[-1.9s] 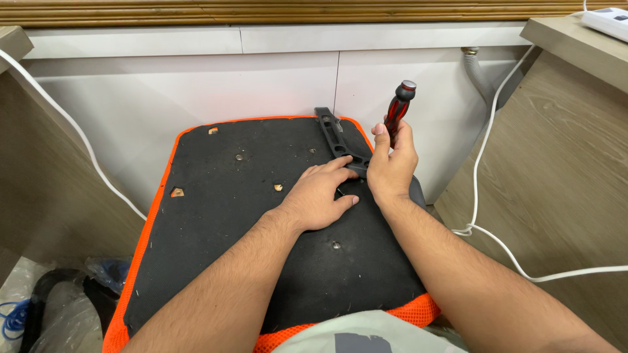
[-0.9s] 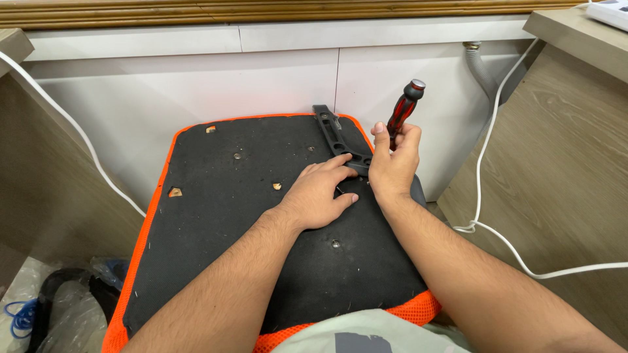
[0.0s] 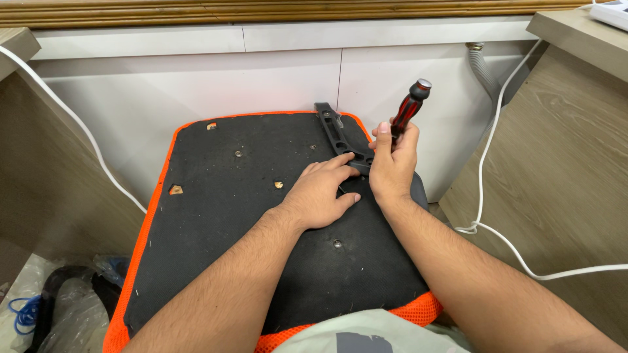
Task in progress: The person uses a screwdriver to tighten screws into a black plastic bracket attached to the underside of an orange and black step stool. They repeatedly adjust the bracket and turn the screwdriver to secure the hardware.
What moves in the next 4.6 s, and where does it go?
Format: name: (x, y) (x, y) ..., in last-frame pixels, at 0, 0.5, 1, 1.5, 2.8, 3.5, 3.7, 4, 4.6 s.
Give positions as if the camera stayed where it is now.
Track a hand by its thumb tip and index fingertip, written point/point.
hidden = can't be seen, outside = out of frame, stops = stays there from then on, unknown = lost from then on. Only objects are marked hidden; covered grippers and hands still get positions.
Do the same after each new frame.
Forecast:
right hand: (385, 125)/(388, 123) (396, 125)/(397, 122) (396, 123)/(401, 124) (394, 123)/(397, 119) (391, 123)/(395, 116) (385, 123)/(397, 119) (389, 122)/(388, 119) (381, 124)/(396, 126) (387, 125)/(394, 122)

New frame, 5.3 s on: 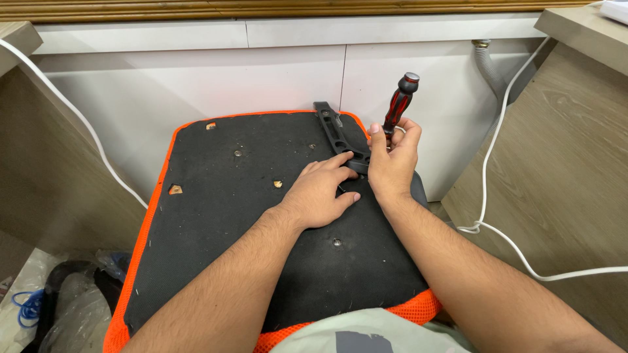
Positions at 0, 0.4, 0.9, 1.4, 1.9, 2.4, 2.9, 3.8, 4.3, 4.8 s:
right hand: (377, 127)/(388, 123) (381, 124)/(382, 125) (380, 125)/(383, 125) (383, 124)/(390, 121) (384, 124)/(386, 124) (384, 125)/(389, 124) (394, 124)/(390, 125) stops

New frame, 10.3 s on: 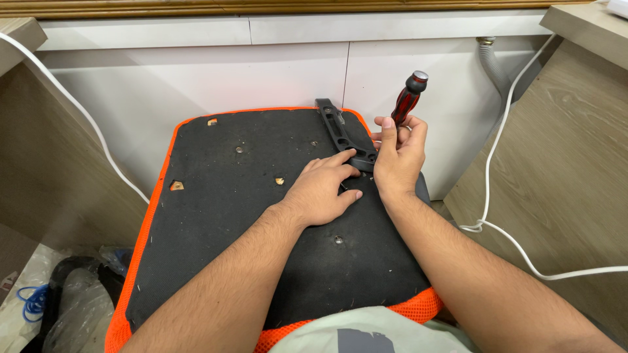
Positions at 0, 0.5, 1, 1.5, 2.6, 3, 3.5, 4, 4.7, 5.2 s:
red and black screwdriver: (401, 109) (398, 107) (402, 109) (397, 109) (392, 115) (366, 127) (339, 102) (330, 98) stops
left hand: (359, 197)/(357, 176) (360, 196)/(357, 175) (360, 196)/(357, 175) (359, 196)/(358, 176) (336, 179)/(335, 173) (303, 157)/(306, 151) (300, 156)/(303, 147) (308, 161)/(300, 146) (312, 166)/(290, 128) (313, 167)/(302, 143)
right hand: (390, 121)/(395, 121) (390, 120)/(392, 118) (388, 121)/(389, 119) (386, 121)/(386, 118) (382, 113)/(390, 107) (350, 127)/(364, 120) (324, 101)/(340, 97) (315, 101)/(328, 94) (313, 116)/(315, 106) (311, 122)/(314, 119)

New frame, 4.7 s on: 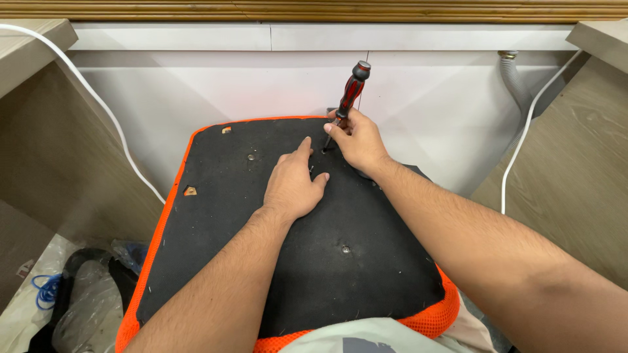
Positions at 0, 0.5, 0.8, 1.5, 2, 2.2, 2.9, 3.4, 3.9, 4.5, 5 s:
red and black screwdriver: (346, 104) (349, 107) (346, 103) (340, 95) (321, 114) (331, 107) (355, 130) (355, 128) (357, 60) (345, 98) (331, 105)
black plastic armrest bracket: (361, 173) (361, 173) (361, 173) (367, 157) (352, 161) (355, 160) (362, 158) (362, 156) (357, 167) stops
left hand: (324, 177)/(304, 139) (325, 179)/(315, 153) (326, 179)/(320, 162) (332, 180)/(326, 163) (329, 182)/(322, 166) (334, 185)/(327, 166) (336, 185)/(330, 165) (335, 183)/(327, 160) (335, 187)/(327, 164) (337, 189)/(330, 165) (338, 191)/(331, 168)
right hand: (328, 128)/(330, 118) (326, 133)/(329, 130) (326, 132)/(328, 136) (329, 126)/(336, 135) (336, 131)/(343, 137) (343, 122)/(347, 137) (368, 142)/(374, 155) (369, 138)/(374, 153) (347, 98)/(339, 99) (330, 126)/(327, 133) (325, 134)/(320, 138)

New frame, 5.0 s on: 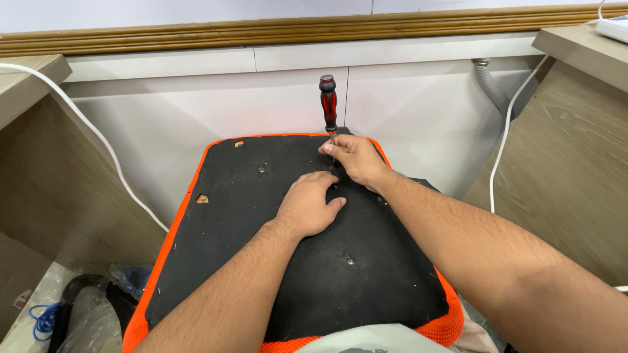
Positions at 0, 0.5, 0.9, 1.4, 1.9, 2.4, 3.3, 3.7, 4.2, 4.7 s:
red and black screwdriver: (331, 120) (342, 108) (361, 118) (348, 121) (341, 121) (342, 119) (343, 121) (341, 122) (337, 121) (342, 120)
right hand: (327, 147)/(322, 151) (340, 132)/(332, 135) (339, 141)/(337, 153) (333, 148)/(337, 159) (333, 152)/(339, 141) (331, 151)/(333, 145) (330, 146)/(331, 148) (330, 149)/(335, 151) (329, 149)/(328, 149) (334, 148)/(333, 145)

